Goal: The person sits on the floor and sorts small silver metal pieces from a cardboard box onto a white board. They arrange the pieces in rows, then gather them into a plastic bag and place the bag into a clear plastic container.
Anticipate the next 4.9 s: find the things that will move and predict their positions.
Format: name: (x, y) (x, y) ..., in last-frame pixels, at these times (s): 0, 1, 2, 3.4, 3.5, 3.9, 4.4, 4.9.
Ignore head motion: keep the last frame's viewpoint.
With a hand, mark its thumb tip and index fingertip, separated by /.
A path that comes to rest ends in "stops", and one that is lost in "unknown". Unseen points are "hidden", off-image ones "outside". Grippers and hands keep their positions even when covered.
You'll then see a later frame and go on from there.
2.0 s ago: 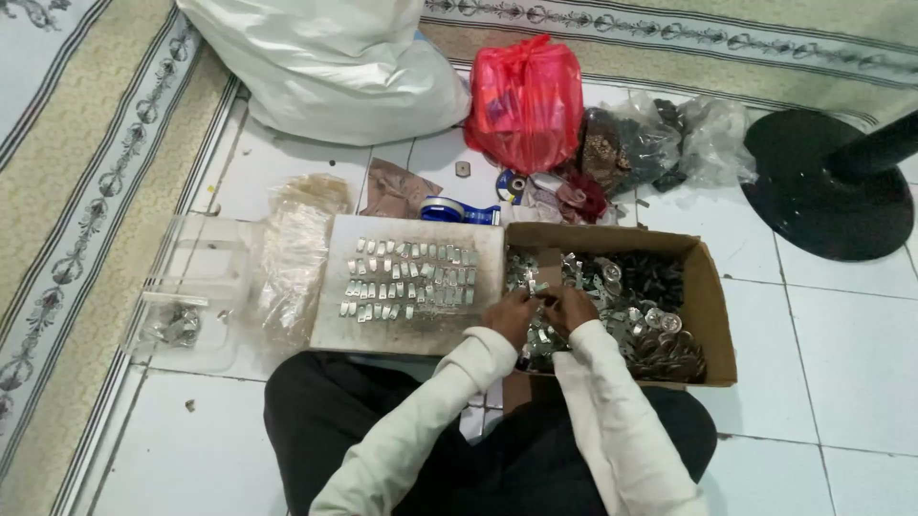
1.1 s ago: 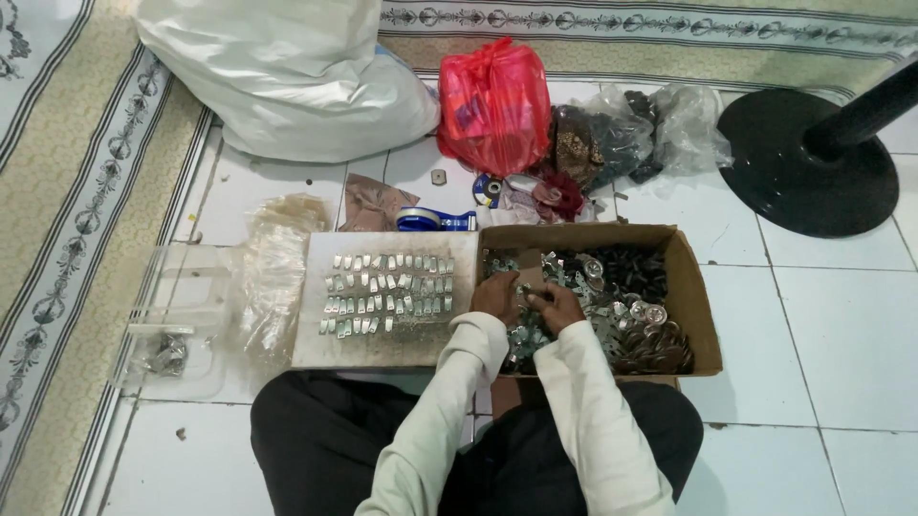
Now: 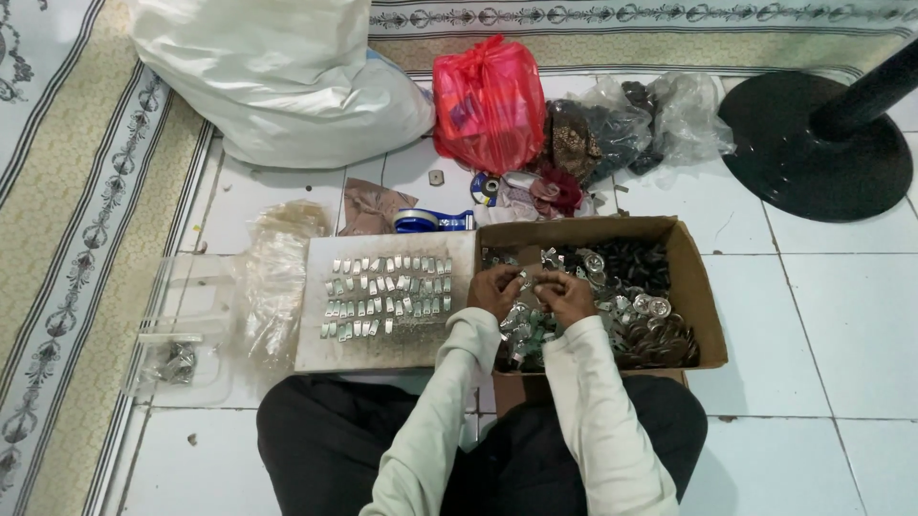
small silver metal clip: (522, 280) (520, 287) (403, 325) stops
small silver metal clip: (538, 282) (532, 285) (413, 321) stops
small silver metal clip: hidden hidden hidden hidden hidden hidden (516, 286) (432, 323)
small silver metal clip: hidden hidden hidden hidden hidden hidden (534, 279) (445, 317)
left hand: (520, 280)/(522, 271) (526, 286)/(524, 275) (408, 329)/(402, 323) (522, 318)/(526, 319) (523, 314)/(523, 314) (517, 312)/(517, 313) (514, 295)/(513, 290) (432, 325)/(436, 321)
right hand: (535, 287)/(536, 278) (530, 282)/(532, 273) (416, 323)/(421, 316) (541, 312)/(534, 305) (543, 313)/(535, 304) (530, 309)/(526, 300) (534, 281)/(532, 275) (445, 328)/(438, 314)

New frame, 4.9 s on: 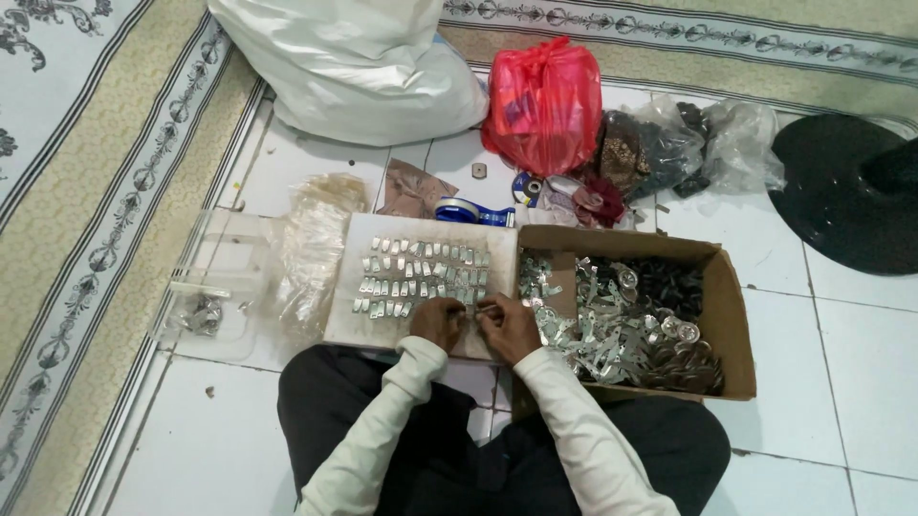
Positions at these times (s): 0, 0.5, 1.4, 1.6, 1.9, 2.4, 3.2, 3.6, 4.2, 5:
small silver metal clip: hidden hidden hidden hidden hidden (482, 297) (474, 313) (472, 320) stops
small silver metal clip: hidden hidden hidden hidden hidden (541, 274) (485, 312) (478, 313) (483, 321) (483, 321)
left hand: (462, 314)/(466, 311) (459, 313)/(464, 307) (543, 289)/(542, 289) (540, 286)/(541, 289) (550, 311)/(548, 287) (480, 298)/(484, 289) (474, 312)/(477, 306) (453, 334)/(452, 330) (303, 333)/(303, 326) (288, 333)/(281, 325)
right hand: (479, 319)/(475, 304) (475, 319)/(475, 303) (557, 291)/(549, 278) (553, 293)/(551, 283) (555, 291)/(557, 281) (536, 283)/(539, 268) (493, 315)/(491, 306) (486, 311)/(489, 302) (401, 313)/(400, 305) (303, 291)/(304, 287)

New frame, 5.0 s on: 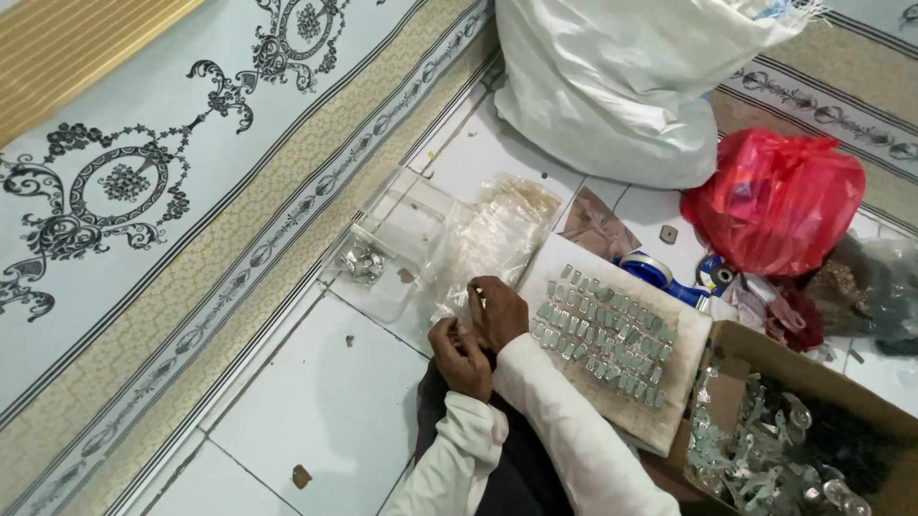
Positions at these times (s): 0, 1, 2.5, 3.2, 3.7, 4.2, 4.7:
small clear plastic bag: (466, 304) (559, 375) (640, 476) (675, 493) (674, 460) (640, 448) (644, 448)
left hand: (461, 330)/(456, 319) (565, 377)/(569, 353) (548, 450)/(554, 434) (693, 464)/(668, 456) (682, 460)/(682, 435) (640, 430)/(649, 428) (614, 428)/(628, 424)
right hand: (473, 289)/(473, 286) (576, 364)/(568, 353) (743, 478)/(739, 462) (672, 510)/(705, 461) (696, 495)/(682, 437) (665, 467)/(646, 415) (697, 456)/(674, 405)

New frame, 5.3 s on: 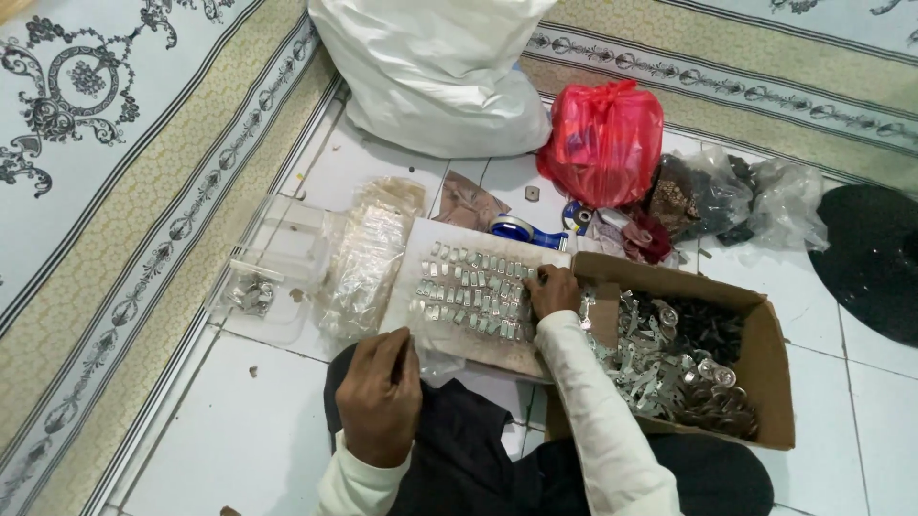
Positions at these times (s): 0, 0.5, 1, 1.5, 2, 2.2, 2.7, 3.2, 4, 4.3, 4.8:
small clear plastic bag: (433, 353) (441, 343) (467, 339) (468, 338) (457, 339) (455, 341) (463, 340) (463, 342) (449, 338) stops
bunch of silver metal clips: (536, 274) (535, 274) (484, 321) hidden hidden hidden hidden hidden hidden hidden hidden
bunch of silver metal clips: hidden hidden (527, 272) (527, 272) (525, 268) (525, 268) (519, 263) (470, 324) hidden hidden hidden
left hand: (412, 339)/(405, 331) (423, 331)/(417, 319) (456, 316)/(456, 309) (448, 323)/(448, 312) (439, 322)/(439, 314) (437, 323)/(437, 314) (445, 322)/(445, 313) (448, 318)/(449, 311) (432, 322)/(430, 314) stops
right hand: (526, 279)/(540, 271) (538, 273)/(544, 272) (492, 327)/(488, 313) (540, 270)/(543, 262) (522, 271)/(531, 266) (526, 271)/(530, 268) (517, 268)/(525, 260) (468, 330)/(469, 315) (505, 268)/(514, 265) (513, 269)/(522, 270) (528, 268)/(531, 270)

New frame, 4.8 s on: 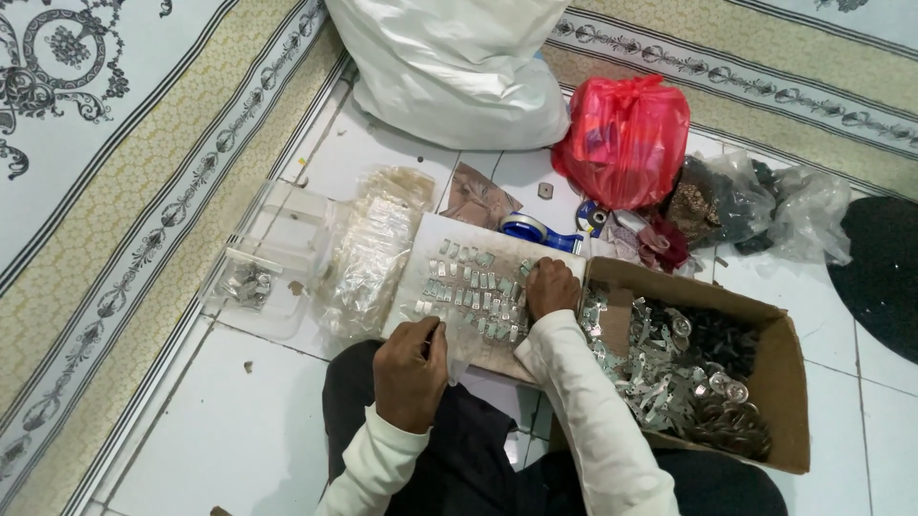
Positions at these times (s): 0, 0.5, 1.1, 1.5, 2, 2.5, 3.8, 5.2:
bunch of silver metal clips: (528, 269) (478, 337) hidden hidden hidden hidden hidden hidden
bunch of silver metal clips: hidden (535, 274) (529, 269) (530, 273) (481, 334) hidden hidden hidden
left hand: (439, 328)/(440, 321) (457, 324)/(459, 317) (447, 332)/(450, 326) (440, 331)/(443, 327) (455, 331)/(454, 320) (446, 337)/(447, 326) (441, 334)/(443, 327) (439, 335)/(439, 327)
right hand: (539, 269)/(542, 271) (485, 336)/(485, 328) (522, 272)/(536, 265) (532, 272)/(537, 275) (487, 344)/(486, 316) (512, 277)/(510, 262) (504, 270)/(505, 266) (482, 259)/(447, 244)

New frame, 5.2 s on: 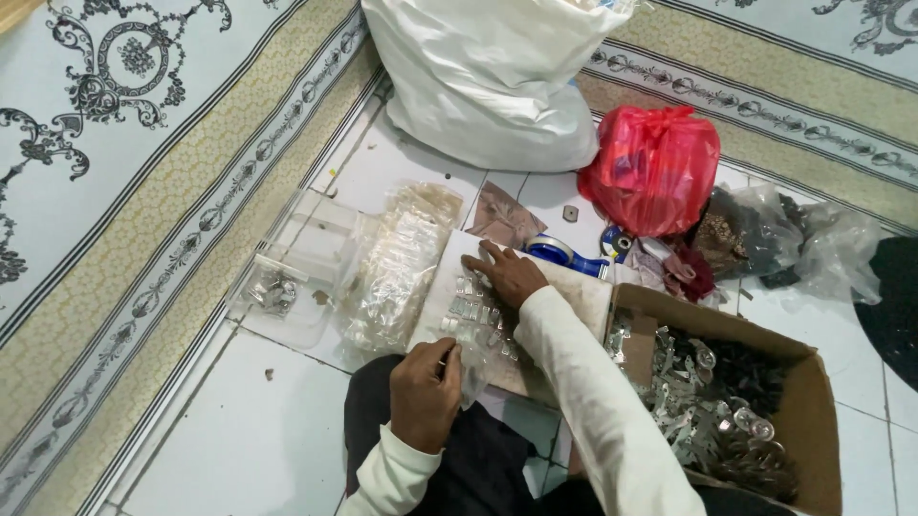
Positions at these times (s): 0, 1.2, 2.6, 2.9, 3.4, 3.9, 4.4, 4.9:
small clear plastic bag: (472, 371) (481, 369) (490, 369) (488, 371) (490, 371) (491, 371) (504, 363) (504, 360)
bunch of silver metal clips: (479, 258) (490, 356) hidden hidden hidden hidden hidden hidden
bunch of silver metal clips: hidden hidden (564, 312) (561, 314) (563, 316) (568, 313) (523, 348) hidden
left hand: (457, 351)/(459, 342) (469, 344)/(469, 333) (476, 348)/(478, 341) (472, 348)/(475, 343) (474, 349)/(475, 344) (474, 350)/(477, 342) (495, 338)/(493, 333) (490, 338)/(489, 335)
right hand: (499, 276)/(465, 259) (492, 366)/(498, 357) (570, 330)/(561, 315) (569, 325)/(558, 316) (570, 324)/(567, 316) (572, 312)/(571, 313) (531, 350)/(531, 341) (563, 317)/(548, 312)

